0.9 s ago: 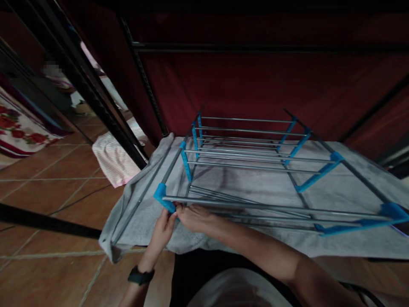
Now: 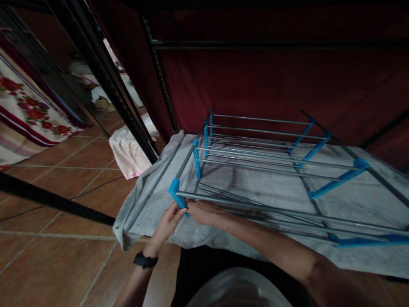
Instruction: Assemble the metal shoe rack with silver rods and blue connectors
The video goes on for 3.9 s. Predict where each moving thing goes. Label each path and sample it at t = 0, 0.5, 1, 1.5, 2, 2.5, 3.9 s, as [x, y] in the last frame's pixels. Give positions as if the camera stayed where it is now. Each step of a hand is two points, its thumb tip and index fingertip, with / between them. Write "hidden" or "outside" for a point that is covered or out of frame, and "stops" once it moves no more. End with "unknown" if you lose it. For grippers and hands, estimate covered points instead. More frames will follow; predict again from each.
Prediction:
left hand: [186, 210]/[187, 205] [185, 209]/[185, 206] [186, 209]/[186, 207] [187, 210]/[187, 207] [187, 209]/[187, 206] [186, 211]/[187, 206] [171, 188]/[180, 183]
right hand: [190, 212]/[185, 208] [184, 209]/[184, 209] [183, 208]/[185, 209] [182, 208]/[183, 208] [181, 208]/[184, 208] [183, 207]/[182, 210] [210, 204]/[203, 198]

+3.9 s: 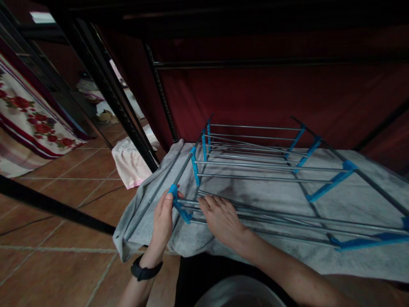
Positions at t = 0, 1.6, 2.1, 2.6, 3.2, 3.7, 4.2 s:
metal shoe rack with blue connectors: [262, 182] [254, 178] [254, 172] [260, 168] [267, 162] stops
silver rod: [272, 224] [268, 220] [257, 219] hidden hidden hidden hidden
right hand: [208, 208]/[201, 203] [206, 215]/[199, 203] [250, 234]/[242, 222] outside outside/[392, 214] outside/[408, 209] outside/[402, 209]

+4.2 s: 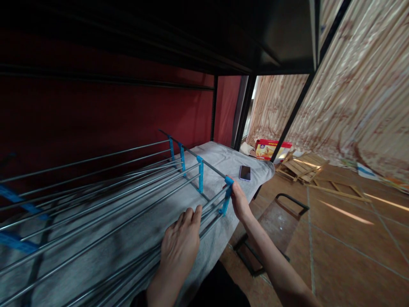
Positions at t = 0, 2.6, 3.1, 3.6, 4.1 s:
metal shoe rack with blue connectors: [125, 209] [120, 223] stops
silver rod: [127, 205] [132, 203] [125, 205] [121, 206] [116, 207]
left hand: [189, 224]/[199, 208] outside outside unknown
right hand: [234, 183]/[225, 178] [8, 277]/[11, 278] outside/[2, 279] stops

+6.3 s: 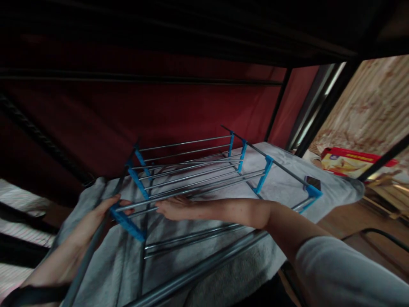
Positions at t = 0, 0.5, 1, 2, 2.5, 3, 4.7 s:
metal shoe rack with blue connectors: [198, 192] [207, 194] [207, 195] [207, 195] [203, 192] [205, 187] [205, 183]
silver rod: [199, 188] [207, 186] [207, 186] [207, 186] [207, 186] [207, 186] [215, 173]
silver rod: hidden [213, 191] [214, 192] [214, 193] [201, 195] [205, 195] hidden
left hand: [125, 193]/[129, 201] [126, 195]/[129, 204] [125, 195]/[129, 204] [125, 194]/[129, 205] [123, 193]/[127, 196] [182, 175]/[179, 170] [263, 166]/[264, 166]
right hand: [160, 212]/[160, 214] [160, 213]/[160, 213] [161, 216]/[161, 217] [160, 217]/[161, 219] [168, 224]/[159, 221] [272, 148]/[267, 150] [267, 160]/[263, 163]

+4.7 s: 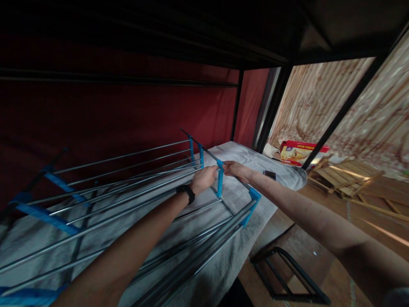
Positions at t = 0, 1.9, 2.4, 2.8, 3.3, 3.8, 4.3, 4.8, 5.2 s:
silver rod: hidden [144, 236] [143, 230] [142, 226] [141, 219] stops
left hand: [215, 172]/[218, 171] [212, 212]/[212, 205] unknown

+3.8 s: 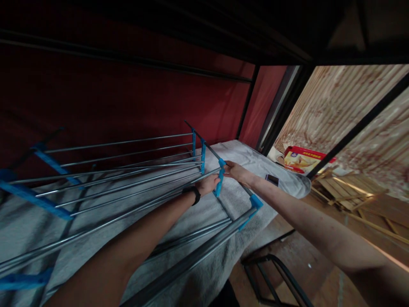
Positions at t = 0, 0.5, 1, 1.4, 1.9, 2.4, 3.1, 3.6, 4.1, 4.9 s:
metal shoe rack with blue connectors: [141, 198] [142, 197] [144, 197] [145, 197] [146, 198] [136, 204] [139, 220] [132, 227] [124, 236] [130, 220]
silver rod: [137, 206] [137, 206] [137, 206] [137, 206] [137, 206] [137, 206] [137, 206] [137, 206] [94, 251] [123, 216]
silver rod: [137, 210] [138, 210] [138, 209] [138, 210] [139, 210] [131, 210] [163, 204] [162, 206] [159, 209] [154, 215]
left hand: [220, 180]/[219, 184] [219, 181]/[219, 184] [219, 181]/[218, 183] [219, 182]/[218, 183] [219, 182]/[218, 184] [220, 183]/[218, 184] [223, 185]/[220, 185] [222, 189]/[216, 184] [127, 237]/[137, 222] outside

